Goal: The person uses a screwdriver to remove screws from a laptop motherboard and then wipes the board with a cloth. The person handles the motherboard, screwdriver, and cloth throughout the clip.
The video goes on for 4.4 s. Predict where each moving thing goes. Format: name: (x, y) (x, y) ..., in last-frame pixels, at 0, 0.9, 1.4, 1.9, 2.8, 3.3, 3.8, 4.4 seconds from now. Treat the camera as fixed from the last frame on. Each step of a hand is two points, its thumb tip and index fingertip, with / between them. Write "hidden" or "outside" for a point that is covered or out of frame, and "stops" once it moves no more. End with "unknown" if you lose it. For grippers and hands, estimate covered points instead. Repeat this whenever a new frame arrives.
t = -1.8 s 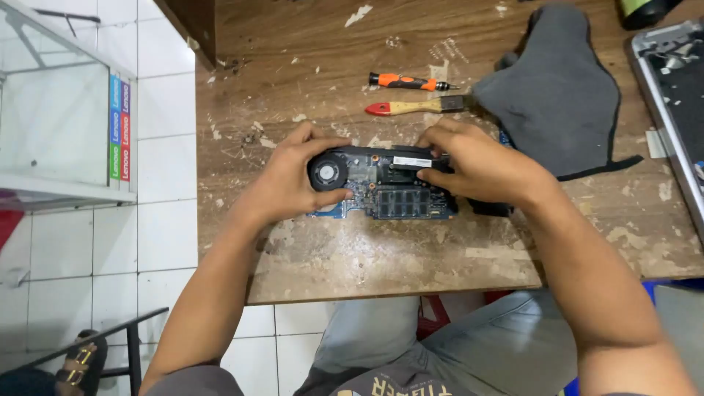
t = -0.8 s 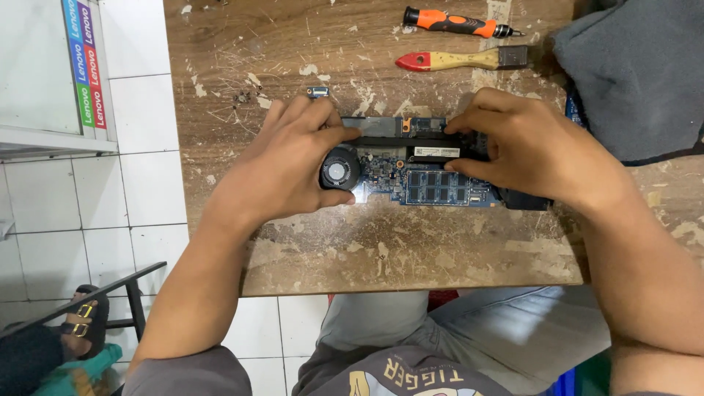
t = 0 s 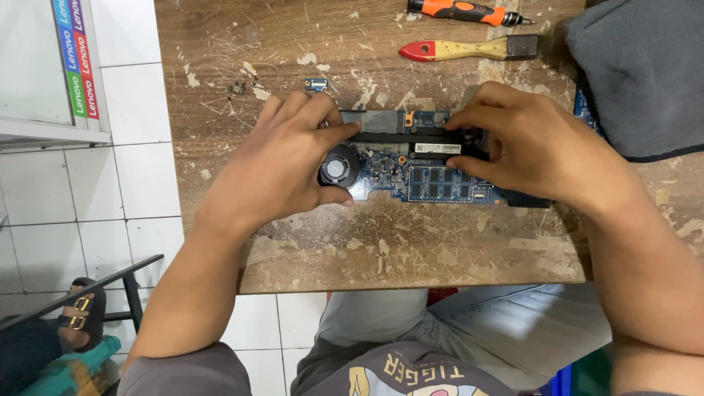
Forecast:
orange and black screwdriver: (464, 11) (464, 11) (464, 11) (464, 11) (464, 11) (464, 11) (486, 27) (526, 57)
left hand: (346, 209)/(355, 123) (353, 203)/(354, 131) (354, 201)/(359, 129) (408, 210)/(423, 129) (430, 156)/(428, 133) (424, 157)/(423, 131) (421, 154)/(413, 144) (414, 142)/(426, 138)
right hand: (459, 163)/(449, 128) (462, 162)/(452, 129) (473, 137)/(461, 120) (467, 133)/(463, 111) (496, 61)/(488, 52) unknown

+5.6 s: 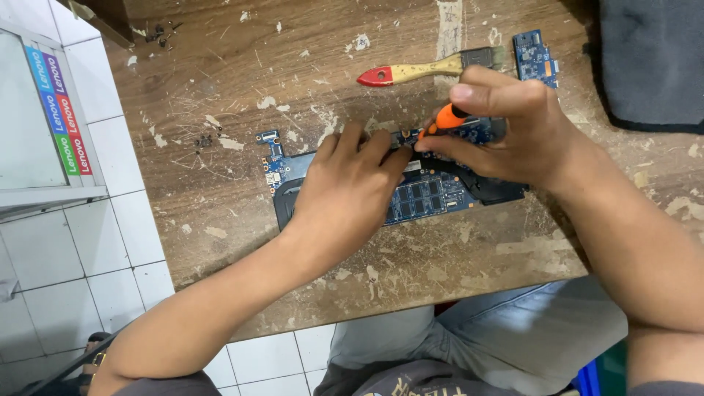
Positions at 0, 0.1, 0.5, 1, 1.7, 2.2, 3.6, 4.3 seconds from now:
orange and black screwdriver: (445, 119) (444, 121) (434, 122) (422, 149) (443, 117) (420, 144) (438, 121) (434, 125)
left hand: (383, 169)/(397, 158) (382, 169)/(399, 155) (380, 168)/(399, 155) (384, 171)/(398, 150) (395, 174)/(400, 154) (393, 172)/(397, 158) (396, 178)/(403, 154) (398, 181)/(408, 148)
right hand: (429, 151)/(455, 95) (433, 150)/(448, 92) (426, 150)/(440, 102) (425, 158)/(428, 131) (436, 139)/(458, 83) (421, 148)/(429, 117) (430, 145)/(450, 85) (421, 148)/(440, 94)

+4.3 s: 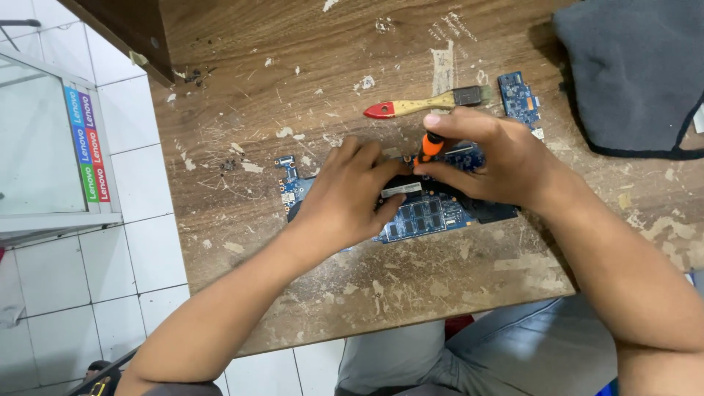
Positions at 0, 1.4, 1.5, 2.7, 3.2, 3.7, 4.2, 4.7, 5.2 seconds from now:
orange and black screwdriver: (429, 147) (420, 147) (417, 150) (434, 141) (434, 133) (431, 136) (420, 140) (424, 139) (434, 138)
left hand: (401, 200)/(410, 171) (403, 201)/(399, 172) (403, 202)/(399, 171) (399, 196)/(398, 169) (399, 197)/(398, 171) (398, 196)/(395, 171) (397, 197)/(395, 172) (398, 197)/(395, 170) (404, 197)/(402, 171)
right hand: (421, 171)/(434, 124) (428, 168)/(417, 128) (427, 167)/(415, 128) (426, 159)/(442, 114) (426, 152)/(444, 98) (417, 154)/(433, 104) (415, 157)/(417, 107) (415, 153)/(420, 101) (426, 155)/(439, 105)

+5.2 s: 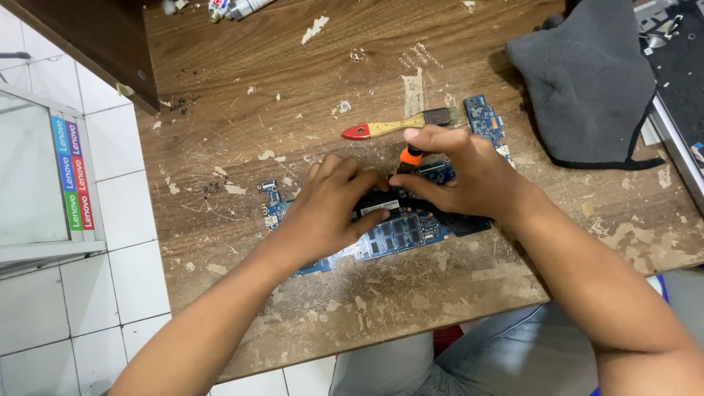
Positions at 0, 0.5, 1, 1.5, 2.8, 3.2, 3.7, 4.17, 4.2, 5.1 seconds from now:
orange and black screwdriver: (408, 161) (415, 166) (410, 171) (406, 166) (405, 163) (406, 161) (397, 172) (404, 159) (404, 159) (404, 165)
right hand: (402, 176)/(410, 131) (410, 182)/(423, 145) (399, 188)/(414, 150) (398, 184)/(407, 146) (399, 189)/(400, 140) (397, 186)/(398, 136) (395, 194)/(385, 149) (394, 188)/(402, 139) (397, 188)/(402, 137) (395, 191)/(409, 145)

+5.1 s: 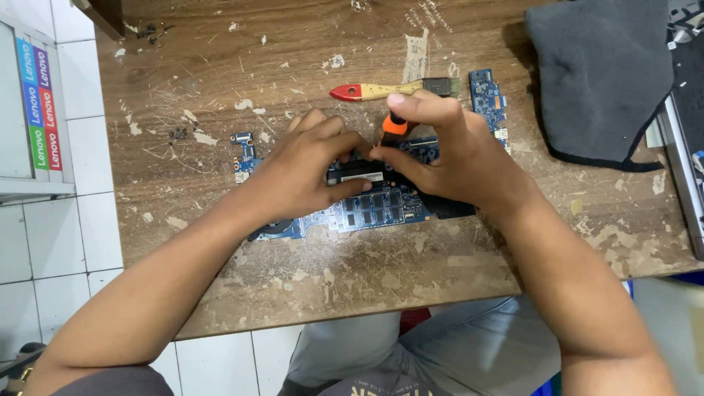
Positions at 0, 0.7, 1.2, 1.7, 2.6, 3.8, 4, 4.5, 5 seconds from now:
orange and black screwdriver: (393, 129) (383, 120) (393, 93) (389, 90) (381, 86) (382, 89) (383, 84) (382, 77) (386, 82)
blue laptop motherboard: (378, 191) (380, 191) (376, 166) (371, 158) (371, 165) stops
black heatsink with two fans: (363, 176) (364, 176) (360, 149) (358, 141) (362, 151) stops
left hand: (369, 193)/(366, 157) (367, 191)/(364, 159) (364, 161)/(359, 131) (359, 154)/(355, 123) (358, 162)/(357, 129) (383, 99)/(371, 56) (397, 102)/(373, 52) (379, 87)/(373, 35) (394, 93)/(372, 33)
right hand: (379, 157)/(401, 104) (382, 149)/(385, 85) (384, 110)/(403, 62) unknown

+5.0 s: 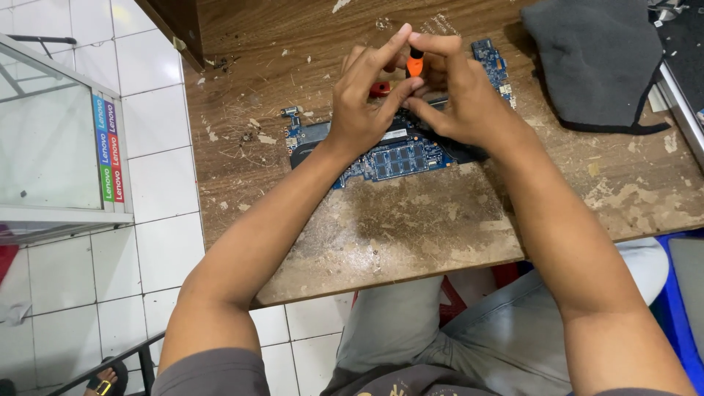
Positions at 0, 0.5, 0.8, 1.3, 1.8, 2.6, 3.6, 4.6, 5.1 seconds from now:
orange and black screwdriver: (414, 68) (415, 71) (411, 73) (416, 72) (411, 70) (410, 69) (408, 68) (403, 80) (415, 74)
left hand: (420, 79)/(401, 32) (403, 78)/(402, 37) (391, 77)/(404, 39) (385, 89)/(406, 52) (405, 81)/(403, 53) (417, 83)/(406, 58) (408, 79)/(409, 58) (419, 83)/(401, 58) (413, 85)/(408, 73)
right hand: (405, 98)/(413, 46) (404, 99)/(416, 49) (400, 101)/(415, 47) (400, 99)/(419, 45) (407, 95)/(410, 41) (410, 92)/(408, 42) (407, 96)/(407, 41) (409, 100)/(404, 62) (411, 97)/(419, 51)

